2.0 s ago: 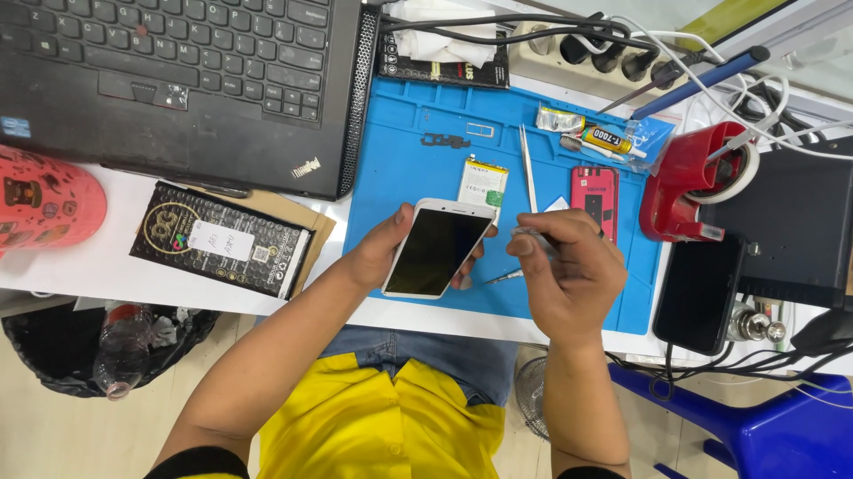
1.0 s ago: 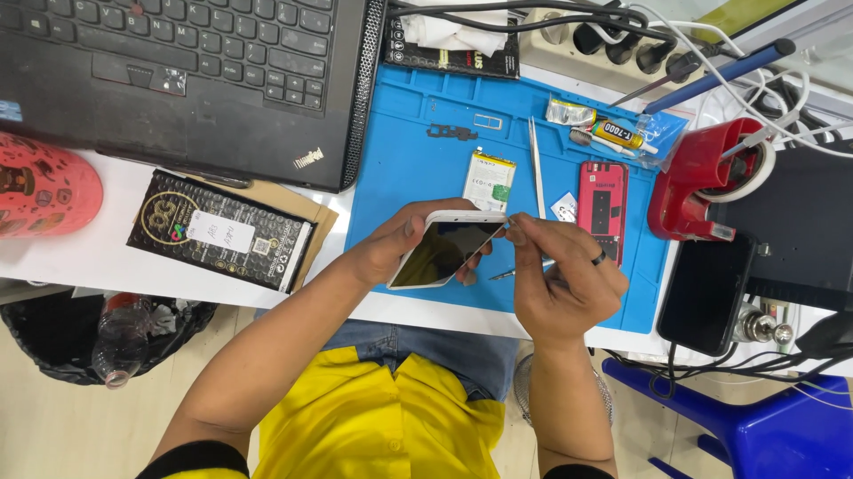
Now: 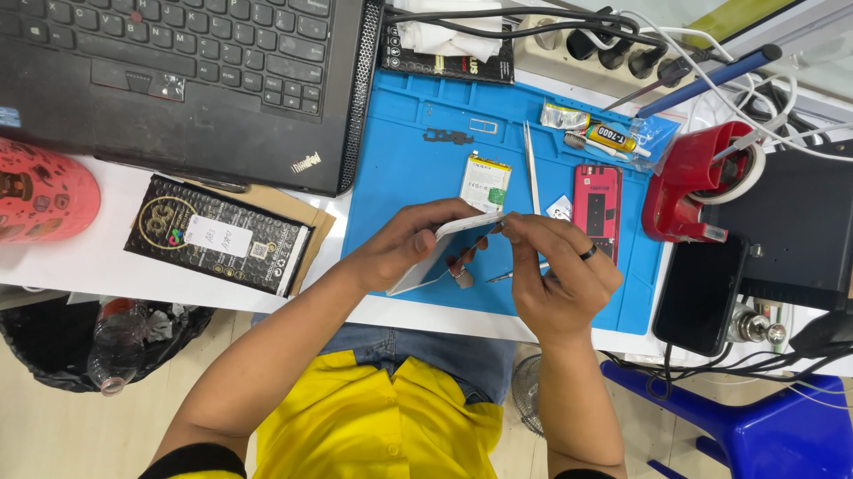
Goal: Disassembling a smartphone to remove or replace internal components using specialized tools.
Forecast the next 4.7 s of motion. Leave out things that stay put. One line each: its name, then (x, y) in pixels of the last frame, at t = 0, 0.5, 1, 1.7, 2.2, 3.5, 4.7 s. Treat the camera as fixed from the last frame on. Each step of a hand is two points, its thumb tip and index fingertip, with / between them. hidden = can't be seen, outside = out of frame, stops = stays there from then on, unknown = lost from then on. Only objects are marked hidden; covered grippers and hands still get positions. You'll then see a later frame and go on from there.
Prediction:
white smartphone with black screen: (445, 251) (444, 247) (444, 249) (445, 252) (446, 250) (444, 260) (429, 228)
small black and silver pry blade: (504, 224) (530, 232) (512, 219) (507, 224) (503, 222) (541, 241) (519, 298)
left hand: (429, 240)/(496, 232) (416, 212)/(487, 233) (422, 214)/(493, 233) (426, 224)/(497, 233) (432, 234)/(498, 230) (453, 224)/(494, 251) (354, 184)/(490, 186)
right hand: (525, 219)/(509, 223) (513, 228)/(532, 200) (523, 208)/(517, 213) (530, 217)/(506, 229) (519, 218)/(497, 229) (521, 225)/(509, 230) (505, 284)/(513, 274)

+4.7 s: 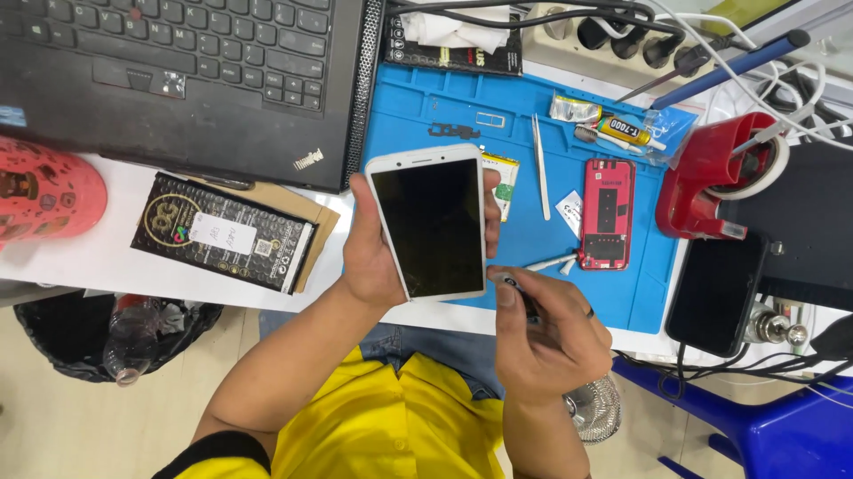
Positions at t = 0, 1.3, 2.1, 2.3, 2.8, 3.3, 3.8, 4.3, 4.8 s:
white smartphone with black screen: (429, 224) (406, 202) (400, 218) (392, 202) (409, 193) (402, 191) (423, 206) stops
small black and silver pry blade: (521, 295) (514, 310) (490, 285) (517, 278) (510, 272) (501, 265) (491, 257) stops
long flat metal pry tool: hidden hidden hidden hidden hidden (488, 278) (541, 334) (541, 347) (541, 342)
left hand: (353, 179)/(493, 179) (304, 153)/(467, 137) (305, 198)/(459, 163) (291, 175)/(442, 131) (313, 139)/(433, 107) (301, 151)/(432, 107) (340, 177)/(455, 133) stops
right hand: (508, 280)/(516, 271) (510, 309)/(525, 310) (502, 280)/(505, 272) (531, 280)/(535, 274) (477, 268)/(487, 247) (479, 279)/(475, 276) (497, 325)/(514, 318) (481, 333)/(504, 319) (479, 329)/(503, 313)

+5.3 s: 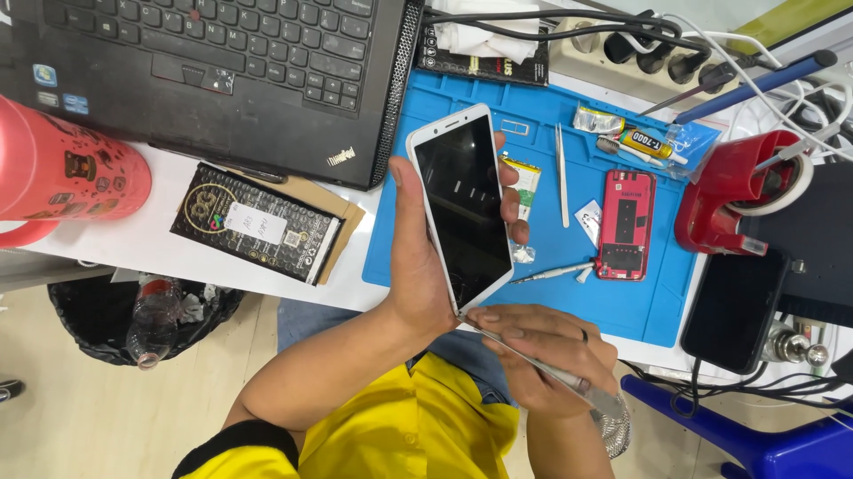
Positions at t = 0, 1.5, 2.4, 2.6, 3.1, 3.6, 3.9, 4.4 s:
white smartphone with black screen: (460, 208) (432, 207) (451, 221) (477, 189) (512, 97) (507, 104) (541, 125) (514, 93)
long flat metal pry tool: (544, 366) (476, 388) (559, 295) (541, 253) (565, 169) (591, 187) (617, 177) (611, 193)
left hand: (394, 160)/(500, 139) (348, 190)/(446, 136) (408, 201)/(457, 140) (442, 175)/(492, 103) (484, 114)/(549, 104) (501, 151)/(539, 107) (537, 177)/(507, 89) (516, 160)/(503, 85)
right hand: (539, 369)/(511, 341) (468, 358)/(474, 364) (537, 290)/(536, 286) (523, 253)/(522, 253) (554, 166)/(551, 166) (578, 184)/(573, 182) (616, 172)/(604, 173) (584, 185)/(598, 178)

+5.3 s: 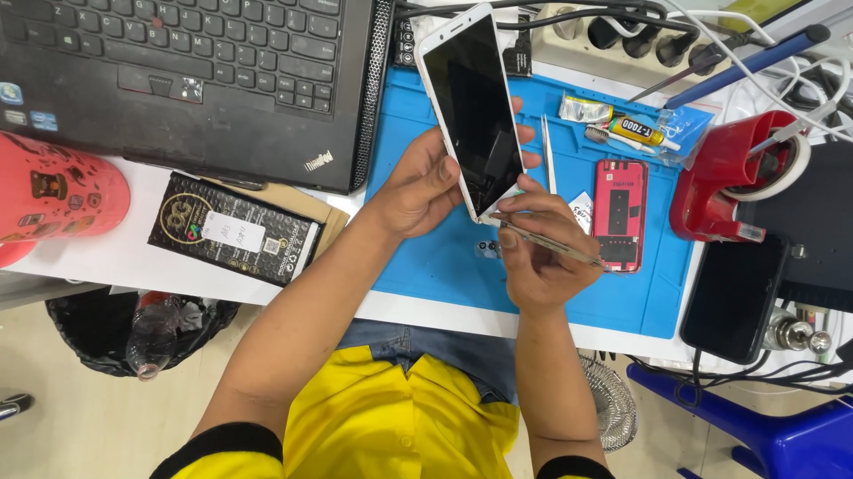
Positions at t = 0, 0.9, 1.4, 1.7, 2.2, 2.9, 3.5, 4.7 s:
white smartphone with black screen: (471, 110) (463, 105) (472, 112) (464, 106) (460, 111) (476, 139) (469, 143) (430, 92)
long flat metal pry tool: (549, 242) (580, 231) (550, 257) (527, 282) (528, 290) (504, 307) (514, 303) (428, 247)
left hand: (456, 165)/(514, 114) (448, 159)/(500, 98) (453, 169)/(512, 109) (447, 163)/(504, 103) (440, 166)/(506, 105) (434, 186)/(519, 140) (431, 209)/(518, 142) (424, 154)/(476, 75)
right hand: (503, 228)/(511, 220) (535, 217)/(540, 204) (496, 234)/(506, 225) (483, 235)/(493, 233) (487, 242)/(499, 244) (475, 280)/(462, 286) (472, 272)/(477, 272) (497, 252)/(507, 235)

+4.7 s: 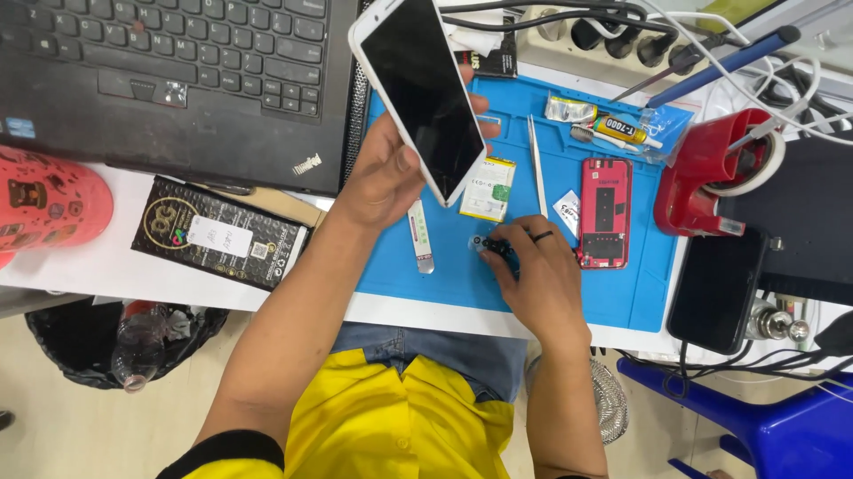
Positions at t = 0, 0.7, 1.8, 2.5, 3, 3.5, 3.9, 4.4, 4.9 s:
white smartphone with black screen: (417, 93) (449, 133) (455, 133) (461, 130) (460, 149) (457, 160) (469, 158) (479, 159) (481, 148)
small black and silver pry blade: (493, 247) (469, 248) (507, 256) (485, 233) (483, 255) (477, 259) (488, 249) (492, 247) (493, 238)
left hand: (413, 155)/(463, 76) (429, 202)/(501, 117) (443, 206)/(498, 113) (459, 209)/(493, 111) (457, 232)/(500, 123) (442, 251)/(506, 134) (468, 247)/(503, 130) (484, 242)/(507, 135) (496, 238)/(503, 126)
right hand: (487, 251)/(496, 234) (479, 248)/(475, 243) (490, 243)/(490, 243) (488, 234)/(491, 232) (486, 262)/(490, 257) (483, 262)/(483, 264) (496, 249)/(493, 254) (496, 249)/(498, 249) (498, 236)/(493, 237)

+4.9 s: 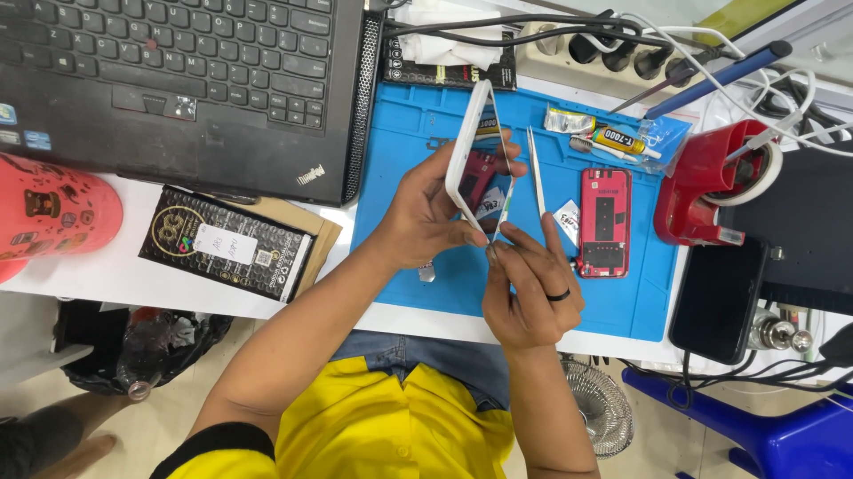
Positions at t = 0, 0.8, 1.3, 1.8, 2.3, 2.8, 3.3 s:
small black and silver pry blade: (492, 249) (496, 237) (498, 234) (503, 230) (499, 232) stops
left hand: (494, 248)/(502, 139) (497, 233)/(491, 128) (501, 227)/(485, 125) (509, 228)/(491, 130) (506, 222)/(486, 126) (500, 226)/(493, 133) (508, 234)/(493, 136)
right hand: (498, 246)/(492, 247) (494, 235)/(490, 236) (500, 233)/(499, 235) (506, 227)/(505, 228) (505, 232)/(503, 233) (514, 241)/(505, 242) (504, 241)/(501, 238)

